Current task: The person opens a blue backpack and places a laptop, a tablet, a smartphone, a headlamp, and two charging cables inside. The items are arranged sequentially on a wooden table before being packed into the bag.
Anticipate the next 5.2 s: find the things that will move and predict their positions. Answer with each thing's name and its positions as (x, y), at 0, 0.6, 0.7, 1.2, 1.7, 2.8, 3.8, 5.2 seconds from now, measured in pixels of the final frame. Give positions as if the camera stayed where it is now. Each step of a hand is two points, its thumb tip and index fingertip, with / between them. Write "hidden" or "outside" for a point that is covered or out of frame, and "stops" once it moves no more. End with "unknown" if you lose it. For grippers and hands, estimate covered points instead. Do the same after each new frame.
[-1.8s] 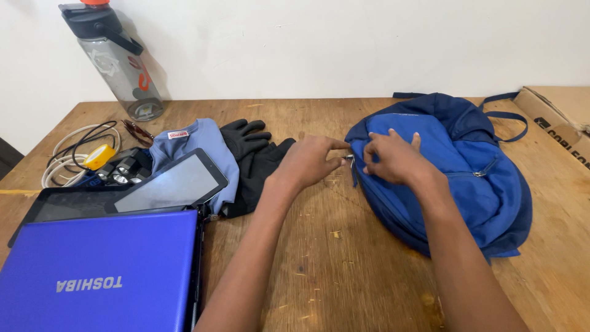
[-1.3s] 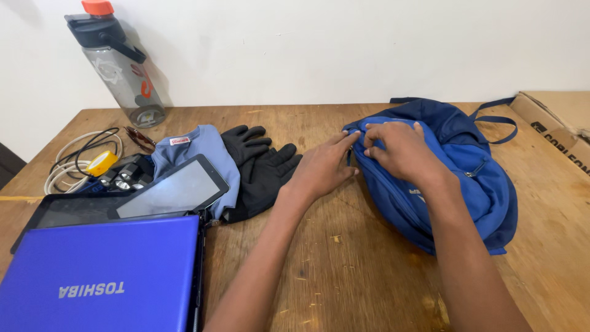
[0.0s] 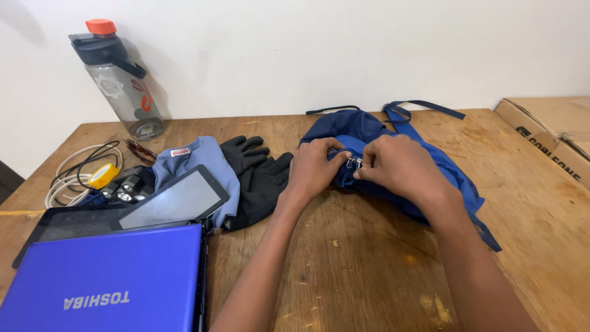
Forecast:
blue backpack: (387, 166) (391, 168) (386, 170) (387, 168) (386, 162) (362, 172) (342, 190) (340, 206)
left hand: (349, 154)/(341, 150) (350, 160)/(345, 154) (350, 160)/(347, 156) (356, 163)/(359, 144) (347, 159)/(346, 153) (382, 204)/(364, 187) (397, 188)/(378, 177) (400, 221)/(390, 213)
right hand: (359, 178)/(372, 172) (376, 173)/(384, 176) (382, 178)/(391, 180) (398, 166)/(423, 179) (403, 165)/(425, 179) (435, 149)/(439, 164) (416, 149)/(419, 162) (419, 142)/(419, 138)

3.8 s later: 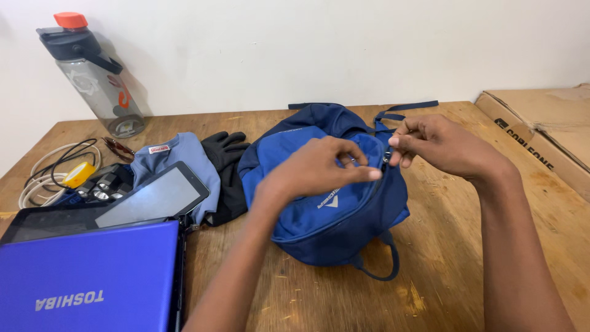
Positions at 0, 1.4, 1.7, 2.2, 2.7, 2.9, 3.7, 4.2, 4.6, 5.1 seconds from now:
blue backpack: (324, 183) (325, 199) (330, 202) (330, 205) (373, 191) (383, 188) (394, 177) stops
blue Toshiba laptop: (85, 286) (85, 286) (85, 286) (85, 286) (85, 286) (85, 286) (85, 286) (77, 310) (75, 312) (210, 174)
left hand: (374, 178)/(357, 169) (377, 209)/(368, 203) (371, 189)/(366, 174) (339, 106)/(344, 98) (320, 170)/(318, 136) (331, 143)/(326, 132) (167, 201)/(139, 156) outside outside (120, 160)/(123, 177)
right hand: (393, 141)/(397, 154) (398, 135)/(398, 131) (397, 137)/(399, 128) (377, 147)/(380, 144) (410, 145)/(409, 141) (412, 171)/(417, 133) (264, 185)/(265, 179) (156, 253)/(186, 266) (154, 262)/(179, 266) (280, 140)/(285, 148)

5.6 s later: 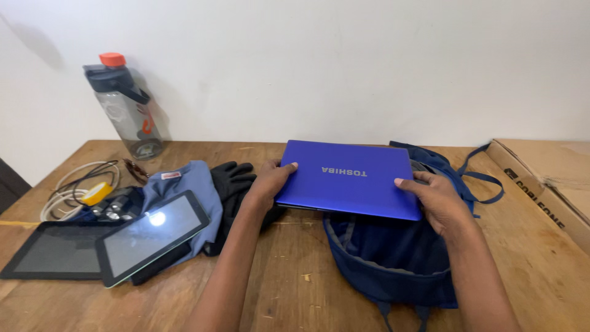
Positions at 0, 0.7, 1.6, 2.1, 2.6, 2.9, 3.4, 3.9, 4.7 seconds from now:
blue Toshiba laptop: (347, 177) (322, 194) (312, 231) (313, 234) (316, 236) (314, 236) (310, 234) (311, 229) (310, 199)
left hand: (294, 163)/(293, 165) (274, 177)/(274, 177) (263, 220)/(246, 224) (266, 222)/(249, 226) (266, 221)/(253, 199) (299, 279)/(308, 204) (314, 284)/(319, 213) (302, 207)/(307, 191) (323, 269)/(323, 207)
right hand: (396, 180)/(406, 175) (364, 191)/(383, 175) (354, 211)/(369, 204) (355, 215)/(371, 197) (359, 267)/(347, 202) (360, 296)/(337, 207) (355, 277)/(330, 213) (354, 209)/(353, 190) (339, 124)/(351, 131)

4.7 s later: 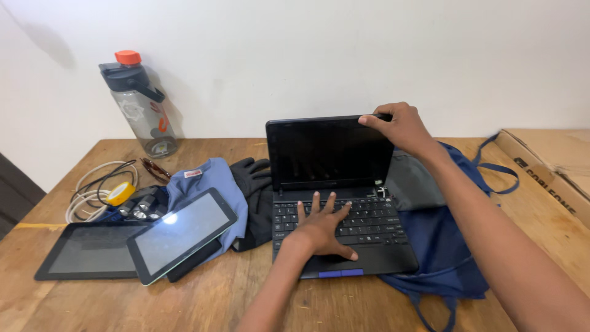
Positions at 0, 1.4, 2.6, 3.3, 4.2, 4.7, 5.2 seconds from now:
blue Toshiba laptop: (336, 196) (335, 196) (334, 195) (334, 192) (344, 199) (346, 213) (365, 243)
left hand: (353, 263)/(347, 204) (255, 154)/(273, 148) (268, 162)/(269, 150) (255, 157)/(268, 147) (268, 151)/(280, 146) (261, 146)/(288, 141) (333, 220)/(341, 206)
right hand: (364, 122)/(374, 129) (286, 157)/(298, 130) (315, 148)/(322, 119) (296, 248)/(291, 211) (425, 150)/(422, 146) (427, 146)/(398, 146) (422, 160)/(403, 183)

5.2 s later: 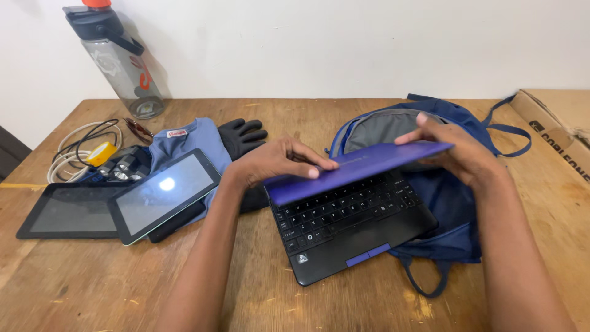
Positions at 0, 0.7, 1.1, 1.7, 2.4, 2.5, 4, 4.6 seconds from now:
blue backpack: (424, 175) (424, 175) (424, 175) (415, 188) (339, 136) (345, 141) (373, 131) (377, 151)
blue Toshiba laptop: (354, 205) (352, 211) (358, 193) (531, 100) (500, 128) (496, 126) (384, 133) (367, 155)
left hand: (317, 179)/(329, 165) (325, 217)/(330, 159) (327, 173)/(311, 115) (395, 130)/(379, 82) (300, 31)/(296, 42) (317, 33)/(314, 46) outside/(323, 4) (424, 44)/(411, 68)
right hand: (422, 114)/(400, 141) (381, 173)/(394, 174) (401, 134)/(396, 134) outside outside (584, 81)/outside (440, 112)/(442, 115) (384, 142)/(378, 142)

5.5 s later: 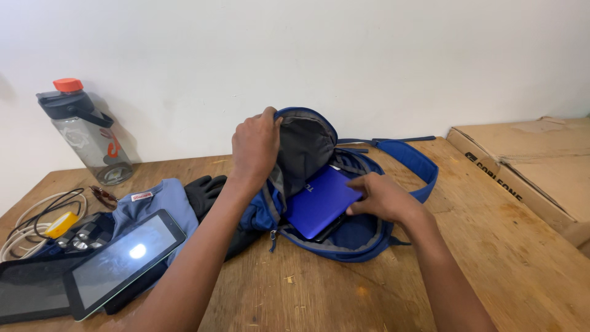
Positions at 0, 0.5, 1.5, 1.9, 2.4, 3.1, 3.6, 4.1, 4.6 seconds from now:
blue backpack: (318, 189) (317, 188) (312, 191) (310, 191) (323, 193) (318, 206) (332, 213) (336, 210) (324, 211)
blue Toshiba laptop: (322, 201) (317, 196) (335, 186) (336, 190) (326, 211) stops
left hand: (280, 118)/(271, 120) (270, 120)/(272, 124) (280, 229)/(265, 204) (286, 224)/(266, 204) (262, 141)/(258, 152) (293, 164)/(288, 142) (313, 176)/(314, 152) (318, 154)/(319, 142) (279, 216)/(291, 172)
right hand: (349, 216)/(348, 188) (343, 234)/(319, 194) (352, 219)/(335, 187) (366, 221)/(351, 184) (394, 215)/(401, 205) (344, 197)/(345, 173) (395, 170)/(392, 152) (362, 211)/(388, 161) (352, 209)/(367, 163)

